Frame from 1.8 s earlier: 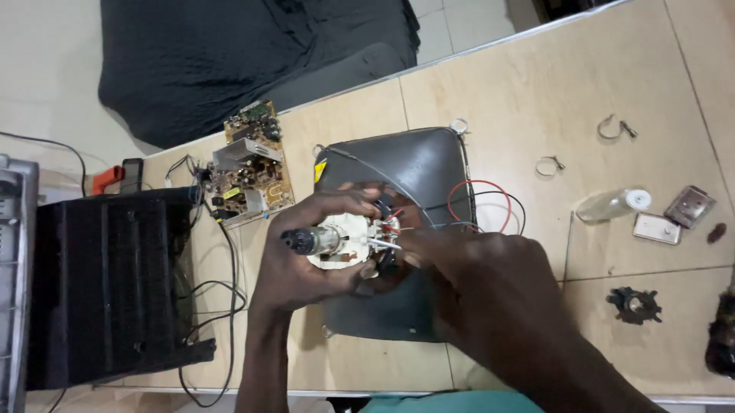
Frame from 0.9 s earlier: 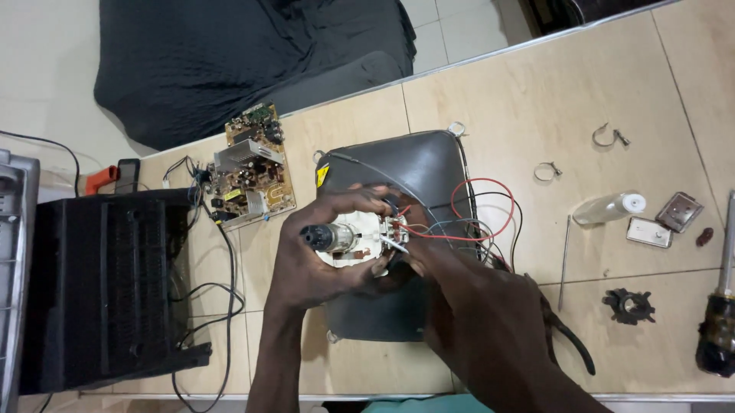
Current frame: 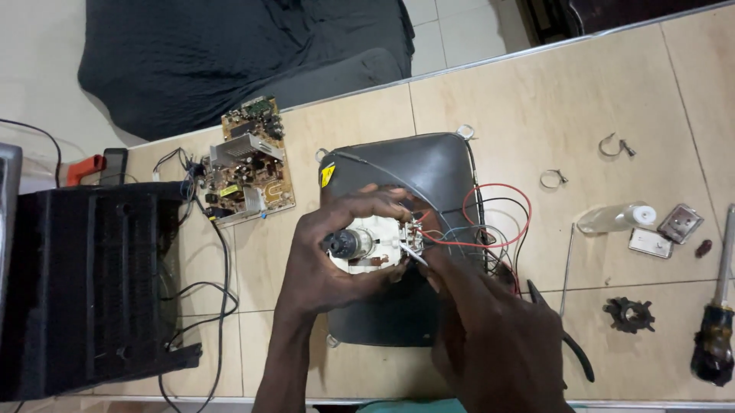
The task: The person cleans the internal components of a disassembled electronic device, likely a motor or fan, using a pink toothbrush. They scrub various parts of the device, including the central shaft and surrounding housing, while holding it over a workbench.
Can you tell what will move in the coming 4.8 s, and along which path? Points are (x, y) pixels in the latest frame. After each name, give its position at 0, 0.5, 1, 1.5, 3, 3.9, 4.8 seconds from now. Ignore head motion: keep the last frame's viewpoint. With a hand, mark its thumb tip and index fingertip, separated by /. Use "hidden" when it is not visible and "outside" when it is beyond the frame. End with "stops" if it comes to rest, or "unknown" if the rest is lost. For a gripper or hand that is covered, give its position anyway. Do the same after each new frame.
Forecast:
deflection yoke with copper coils and wires: (374, 242) (377, 244) (381, 243) (368, 249) (380, 242) (376, 250) (353, 259)
thin metal prying tool: (416, 257) (416, 256) (425, 256) hidden (415, 257) (450, 285) hidden
left hand: (407, 267)/(396, 217) (409, 270)/(400, 219) (412, 268)/(401, 216) (402, 267)/(392, 219) (415, 275)/(380, 198) (427, 289)/(359, 201) (374, 279)/(354, 201)
right hand: (458, 317)/(428, 259) (446, 323)/(430, 250) (454, 311)/(437, 253) (445, 304)/(434, 261) (420, 283)/(395, 281) (478, 324)/(463, 302) (422, 224)/(418, 216)

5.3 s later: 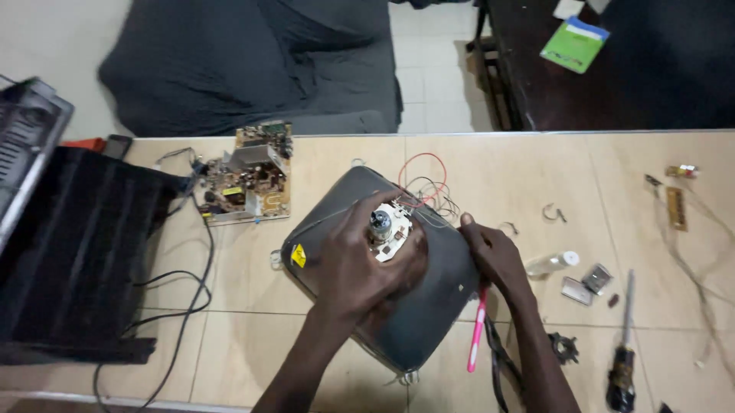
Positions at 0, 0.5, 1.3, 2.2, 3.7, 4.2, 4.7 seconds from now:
deflection yoke with copper coils and wires: (390, 232) (390, 229) (383, 233) (386, 239) (327, 183) (325, 152) (357, 103)
thin metal prying tool: hidden (467, 219) (472, 234) (477, 241) (511, 298) hidden hidden
left hand: (423, 238)/(399, 188) (411, 223)/(385, 194) (409, 218)/(379, 197) (413, 235)/(386, 203) (299, 125)/(304, 128) (286, 84)/(312, 100) (344, 64)/(362, 72)
right hand: (458, 213)/(455, 236) (466, 221)/(464, 250) (469, 238)/(464, 261) (471, 249)/(462, 265) (495, 303)/(494, 305) unknown

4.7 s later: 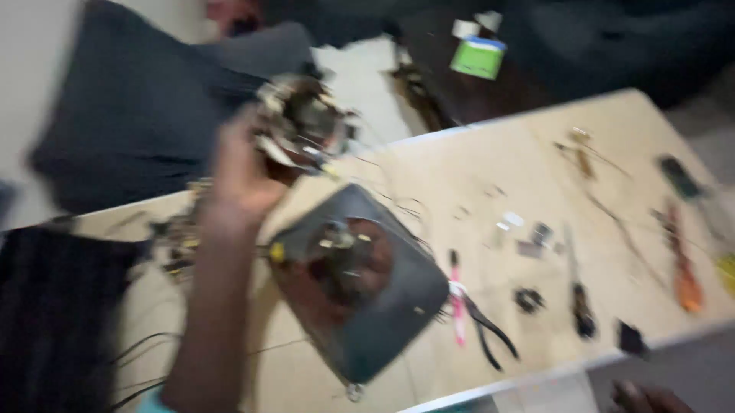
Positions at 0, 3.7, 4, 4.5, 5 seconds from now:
dark CRT picture tube: (357, 281) (357, 281) (357, 281) (336, 279) (336, 283)
deflection yoke with copper coils and wires: (301, 120) (469, 161) stops
left hand: (283, 91)/(299, 96) (461, 297)/(462, 300) (330, 303)/(319, 288) (324, 294)/(311, 279) (326, 299)/(313, 284)
right hand: (629, 373)/(617, 380) (575, 265)/(567, 266) (464, 291)/(464, 292) (352, 288)/(369, 282) (363, 293)/(375, 287)

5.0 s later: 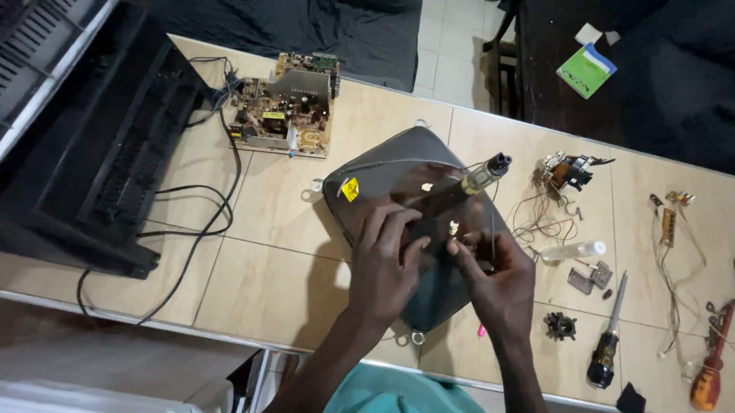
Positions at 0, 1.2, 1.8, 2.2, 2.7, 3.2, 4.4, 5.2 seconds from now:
dark CRT picture tube: (416, 224) (415, 219) (418, 221) (420, 222) (438, 221) (460, 233) (463, 236) (453, 231)
thin metal prying tool: (493, 237) (492, 249) (493, 251) (549, 293) (599, 331) (587, 325) (577, 341) (577, 341)
pink toothbrush: (481, 329) (481, 329) (481, 329) (481, 329) (481, 329) (481, 329) (537, 310) (517, 250)
black-handled pliers: (522, 335) (522, 335) (522, 335) (522, 335) (522, 335) (522, 335) (526, 322) (546, 326)
left hand: (424, 234)/(420, 214) (437, 216)/(428, 210) (431, 224)/(424, 200) (441, 222)/(427, 181) (479, 209)/(463, 168) (488, 195)/(470, 189) (473, 204)/(462, 170) (479, 268)/(425, 185)
right hand: (452, 245)/(465, 246) (458, 254)/(463, 251) (458, 256)/(464, 255) (505, 287)/(507, 286) (589, 348)/(582, 341) (583, 342)/(586, 335) (537, 337)/(528, 350) (540, 277)/(523, 256)

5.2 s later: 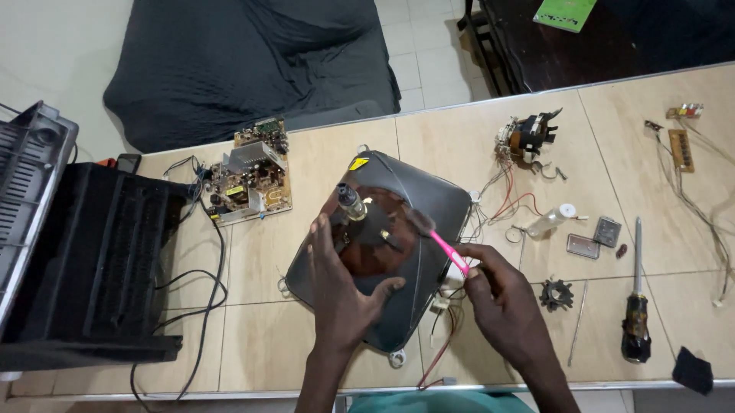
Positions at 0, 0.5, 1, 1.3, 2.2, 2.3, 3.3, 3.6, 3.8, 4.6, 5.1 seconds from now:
dark CRT picture tube: (379, 248) (373, 240) (369, 241) (365, 241) (362, 244) (362, 247) (372, 246) (388, 237) (399, 239) (411, 232) (409, 226)
pink toothbrush: (446, 248) (407, 228) (407, 232) (409, 229) (391, 232) (385, 227) (402, 224) (399, 221) (421, 215) (420, 211) (409, 226)
left hand: (404, 279)/(322, 220) (401, 264)/(332, 213) (403, 264)/(329, 216) (394, 267)/(324, 217) (382, 279)/(322, 222) (382, 279)/(326, 225) (339, 246)/(304, 195) (357, 201)/(342, 177) (360, 196)/(345, 178) (368, 180)/(351, 169) (367, 186)/(351, 169)
right hand: (468, 271)/(451, 253) (423, 257)/(412, 227) (423, 261)/(416, 232) (423, 261)/(415, 231) (404, 264)/(395, 233) (401, 265)/(389, 231) (428, 248)/(407, 227) (426, 243)/(405, 223) (444, 244)/(422, 217) (439, 232)/(418, 212) (435, 239)/(410, 216)

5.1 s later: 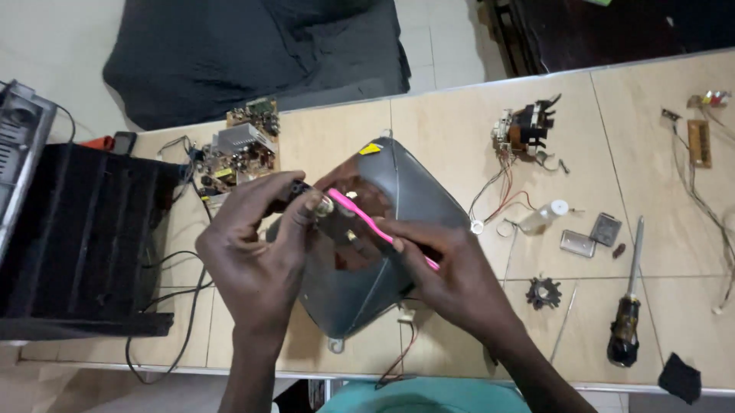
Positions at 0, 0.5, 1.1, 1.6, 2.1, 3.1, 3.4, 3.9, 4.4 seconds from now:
dark CRT picture tube: (367, 235) (369, 236) (372, 255) (359, 251) (362, 259) (356, 262) (357, 260) (354, 261) (353, 254)
pink toothbrush: (378, 229) (367, 228) (383, 231) (381, 248) (376, 234) (370, 256) (408, 237) (387, 236) (412, 244)
left hand: (316, 194)/(302, 175) (312, 199)/(305, 177) (303, 215)/(306, 185) (310, 218)/(313, 182) (296, 224)/(313, 192) (296, 229)/(312, 195) (324, 231)/(317, 196) (305, 226)/(316, 200) (300, 234)/(321, 203)
right hand: (401, 246)/(377, 220) (393, 249)/(375, 225) (402, 264)/(380, 239) (398, 271)/(380, 243) (394, 266)/(373, 239) (403, 296)/(374, 266) (439, 259)/(419, 234) (416, 236)/(397, 227) (432, 251)/(418, 234)

